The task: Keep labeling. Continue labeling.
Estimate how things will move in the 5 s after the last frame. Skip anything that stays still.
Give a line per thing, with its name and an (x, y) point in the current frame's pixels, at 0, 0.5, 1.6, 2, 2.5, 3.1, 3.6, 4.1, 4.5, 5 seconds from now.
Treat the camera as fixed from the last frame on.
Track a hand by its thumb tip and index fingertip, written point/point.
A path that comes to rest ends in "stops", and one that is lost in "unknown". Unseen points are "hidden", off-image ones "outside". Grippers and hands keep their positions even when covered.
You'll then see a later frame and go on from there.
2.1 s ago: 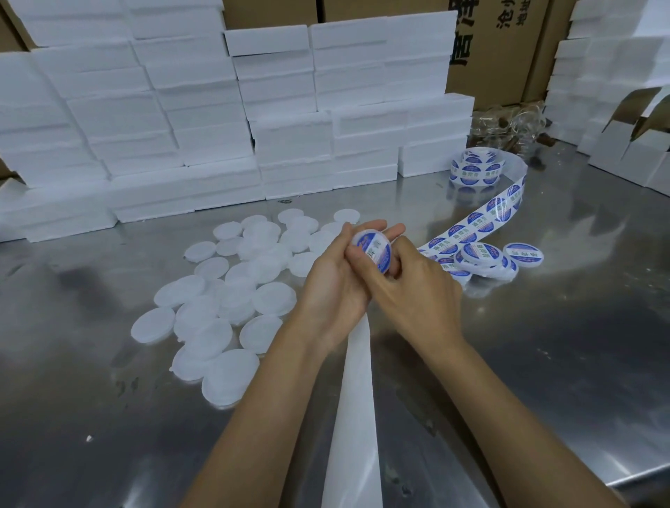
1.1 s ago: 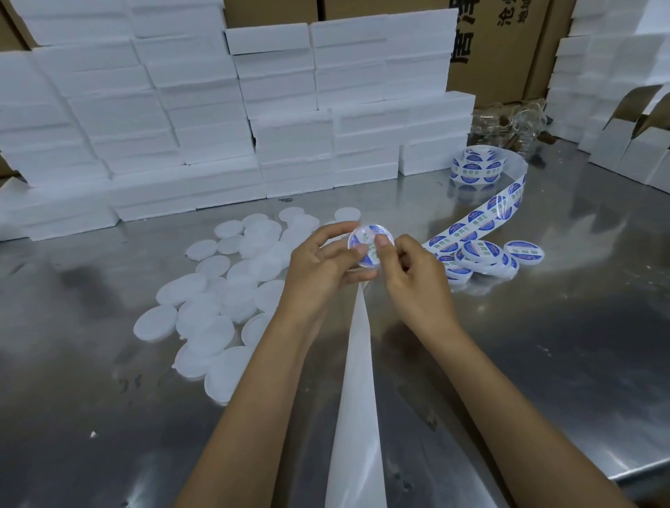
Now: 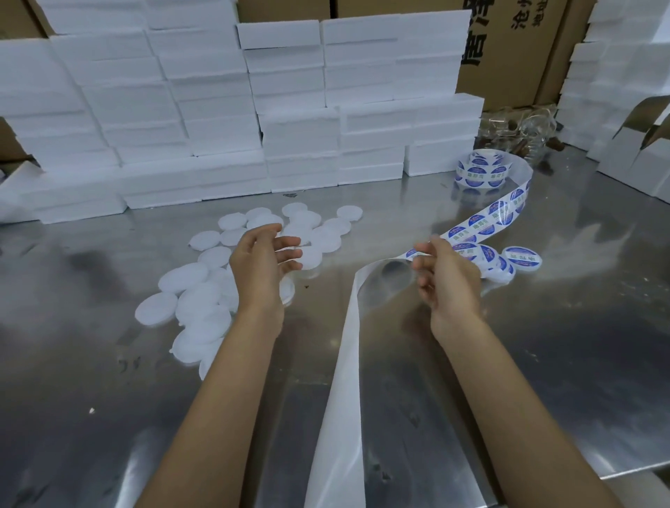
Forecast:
strip of blue round labels: (471, 227) (471, 227) (417, 250) (385, 257) (393, 253) (406, 250) (439, 234) stops
round white plastic lid: (285, 290) (264, 287) (309, 262) (322, 267) (313, 285) (311, 269) (310, 256) (352, 251) (350, 248) (361, 248)
round blue and white sticker: hidden hidden hidden (354, 283) (343, 283) (332, 285) (365, 246) (359, 253) (352, 248) (361, 249)
left hand: (272, 234)/(280, 227) (226, 235)/(233, 227) (331, 266)/(332, 248) (352, 270)/(347, 255) (341, 256)/(341, 259) (334, 269)/(337, 268) (290, 210)/(317, 231) (315, 206)/(358, 225) (315, 205)/(355, 221) (329, 211)/(373, 226)
right hand: (431, 240)/(414, 248) (269, 293)/(277, 273) (363, 277)/(367, 260) (366, 275)/(358, 259) (340, 284)/(346, 263) (334, 283)/(332, 280) (364, 250)/(366, 242) (350, 257)/(357, 246) (346, 254)/(390, 239) (383, 236)/(377, 253)

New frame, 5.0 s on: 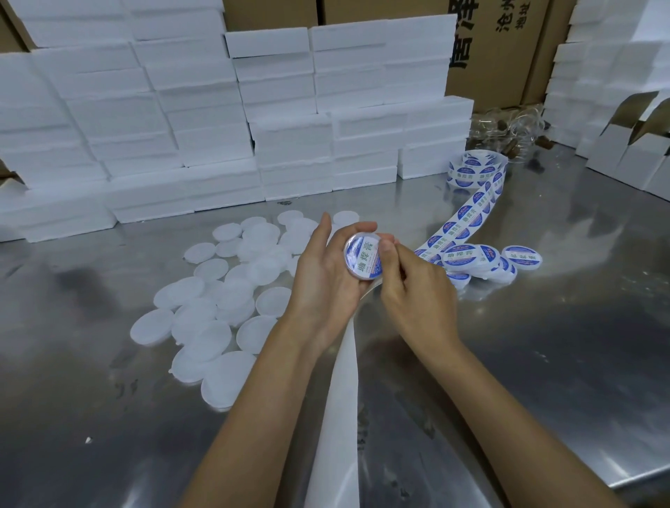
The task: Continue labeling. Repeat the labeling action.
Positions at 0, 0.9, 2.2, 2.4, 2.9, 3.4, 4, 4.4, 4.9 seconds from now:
strip of blue round labels: (445, 237) (445, 237) (445, 237) (445, 237) (445, 237) (409, 262) (398, 267) (410, 268) (402, 265)
round white plastic lid: (364, 256) (355, 257) (456, 255) stops
round white plastic lid: hidden hidden (328, 245) (325, 245) (311, 233) (309, 260) (329, 278) (336, 277) (341, 282)
round blue and white sticker: hidden hidden hidden hidden hidden (365, 307) (366, 319) (368, 318) (359, 321)
left hand: (329, 218)/(375, 232) (354, 247)/(369, 237) (265, 260)/(277, 245) (263, 258)/(271, 245) (285, 231)/(283, 228) (312, 256)/(324, 248) (336, 262)/(347, 260) (343, 256)/(354, 256) (346, 265)/(361, 265)
right hand: (387, 242)/(379, 259) (364, 248)/(381, 287) (334, 246)/(325, 235) (329, 254)/(322, 255) (326, 226)/(321, 227) (353, 315)/(360, 299) (362, 317)/(361, 301) (364, 319)/(365, 306) (358, 315)/(359, 310)

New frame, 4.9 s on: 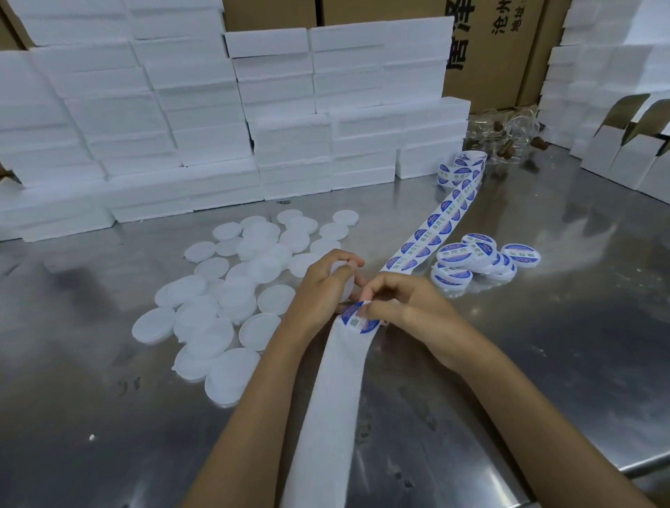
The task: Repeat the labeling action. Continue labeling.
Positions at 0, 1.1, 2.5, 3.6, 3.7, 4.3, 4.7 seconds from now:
round white plastic lid: (342, 280) (367, 272) (381, 259) (453, 234) (471, 237) (405, 246) (405, 246)
round blue and white sticker: (361, 317) (369, 270) (380, 259) (453, 234) (471, 237) hidden hidden
left hand: (348, 262)/(362, 263) (351, 245)/(381, 251) (379, 262)/(384, 250) (351, 253)/(347, 234) (341, 256)/(343, 241) (256, 260)/(273, 247) (241, 260)/(254, 244)
right hand: (360, 311)/(361, 306) (365, 275)/(375, 259) (387, 246)/(402, 279) (458, 237)/(437, 260) (473, 244)/(450, 259) (332, 256)/(324, 245) (313, 264)/(306, 260)

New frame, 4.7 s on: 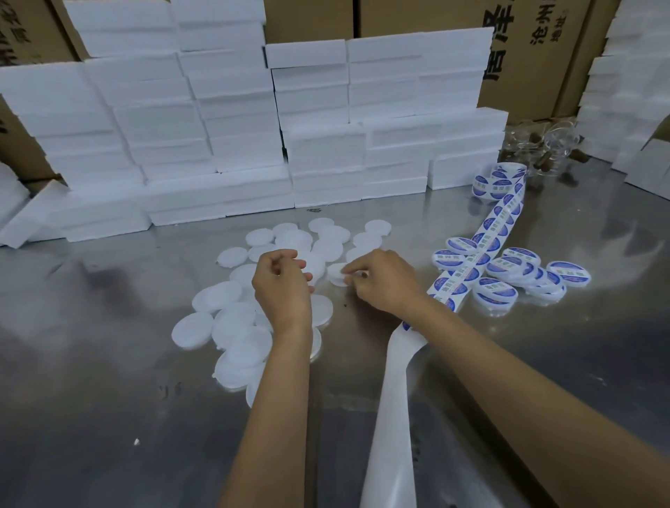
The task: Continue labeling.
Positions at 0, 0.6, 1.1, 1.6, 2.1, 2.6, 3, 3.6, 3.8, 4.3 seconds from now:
strip of blue round labels: (453, 285) (453, 285) (468, 284) (489, 282) (453, 328) stops
round white plastic lid: (341, 273) (357, 272) (386, 288) (405, 293) (395, 285) (409, 284) (408, 277) (433, 279) (420, 286) (432, 284)
round blue and white sticker: (420, 327) (420, 327) (419, 328) (419, 319) (421, 277) (404, 281) (399, 276) (421, 279) (409, 285) (421, 283)
left hand: (280, 269)/(293, 253) (340, 257)/(360, 249) (388, 275)/(393, 263) (400, 277)/(413, 266) (358, 237)/(393, 255) (365, 234)/(405, 256) (364, 234)/(403, 255) (430, 287)/(421, 259) (410, 260)/(395, 270) (425, 277)/(417, 262)
right hand: (350, 276)/(341, 271) (409, 275)/(405, 278) (414, 331)/(419, 315) (413, 319)/(421, 309) (413, 283)/(426, 269) (397, 287)/(411, 273) (392, 282)/(433, 278) (444, 253)/(453, 299) (415, 273)/(441, 305) (435, 262)/(446, 298)

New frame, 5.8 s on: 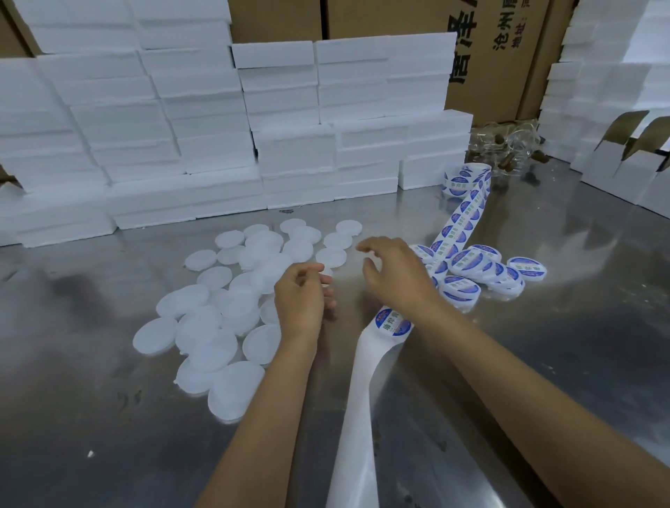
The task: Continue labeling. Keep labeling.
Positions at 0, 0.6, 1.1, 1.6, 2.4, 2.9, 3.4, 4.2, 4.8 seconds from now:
strip of blue round labels: (395, 319) (395, 319) (395, 319) (427, 273) (393, 309) (434, 251) stops
round white plastic lid: (331, 257) (334, 247) (336, 275) (343, 277) (351, 283) (344, 275) (354, 275) (360, 275) (375, 283)
round blue and white sticker: (394, 322) (394, 322) (394, 322) (388, 318) (387, 284) (351, 266) (354, 274) (359, 275) (375, 283)
left hand: (308, 278)/(322, 268) (304, 266)/(312, 258) (346, 262)/(355, 254) (351, 283)/(364, 269) (354, 277)/(372, 271) (324, 253)/(356, 253) (333, 251)/(364, 249) (342, 252)/(375, 250) (375, 279)/(377, 260)
right hand: (369, 261)/(357, 247) (355, 241)/(352, 244) (392, 281)/(397, 284) (387, 316)/(388, 307) (393, 286)/(400, 277) (351, 271)/(363, 255) (352, 279)/(363, 265) (374, 258)/(375, 285) (396, 254)/(404, 278)

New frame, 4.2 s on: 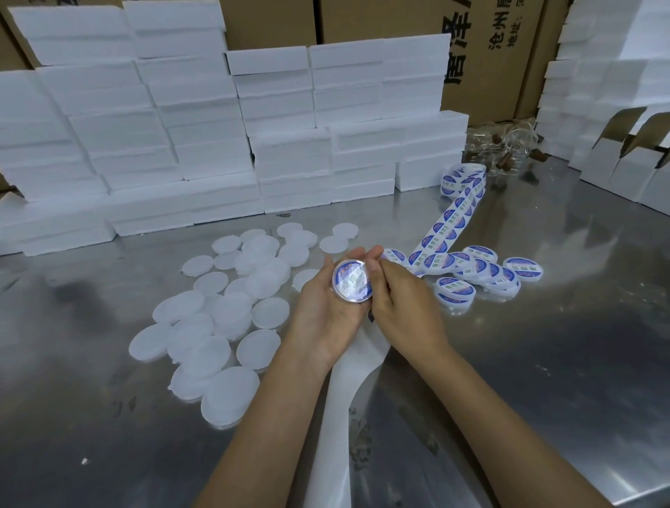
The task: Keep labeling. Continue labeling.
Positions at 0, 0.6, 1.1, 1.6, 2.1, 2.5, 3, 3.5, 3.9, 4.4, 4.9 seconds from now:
strip of blue round labels: (426, 255) (426, 255) (426, 255) (426, 255) (426, 255) (426, 255) (426, 255) (399, 283) (401, 282) (400, 282) (389, 302)
round white plastic lid: (353, 280) (369, 287) (359, 279) (458, 259) (466, 276) stops
round white plastic lid: (305, 280) (305, 280) (305, 280) (305, 280) (305, 280) (300, 281) (325, 284) (325, 288) (328, 288) (349, 294) (346, 298)
round blue and white sticker: (353, 280) (369, 287) (359, 279) (458, 259) hidden hidden hidden hidden hidden hidden hidden
round blue and white sticker: hidden hidden hidden (385, 315) (385, 315) (385, 315) (385, 315) (380, 315) (378, 314) (375, 318) (370, 325)
left hand: (336, 256)/(369, 254) (369, 283)/(371, 264) (347, 263)/(346, 256) (360, 282)/(363, 265) (295, 285)/(301, 263) (269, 278)/(273, 255) (330, 266)/(335, 248) (331, 277)/(337, 258) (336, 276)/(339, 258) (348, 265)/(362, 261) (338, 265)/(356, 261)
right hand: (367, 262)/(370, 289) (390, 257)/(398, 282) (368, 269)/(391, 306) (476, 250)/(475, 285) (365, 284)/(363, 284) (319, 287)/(314, 291) (369, 268)/(365, 274) (385, 310)/(383, 295) (384, 306)/(384, 302) (382, 304)/(378, 300) (374, 314)/(367, 307)

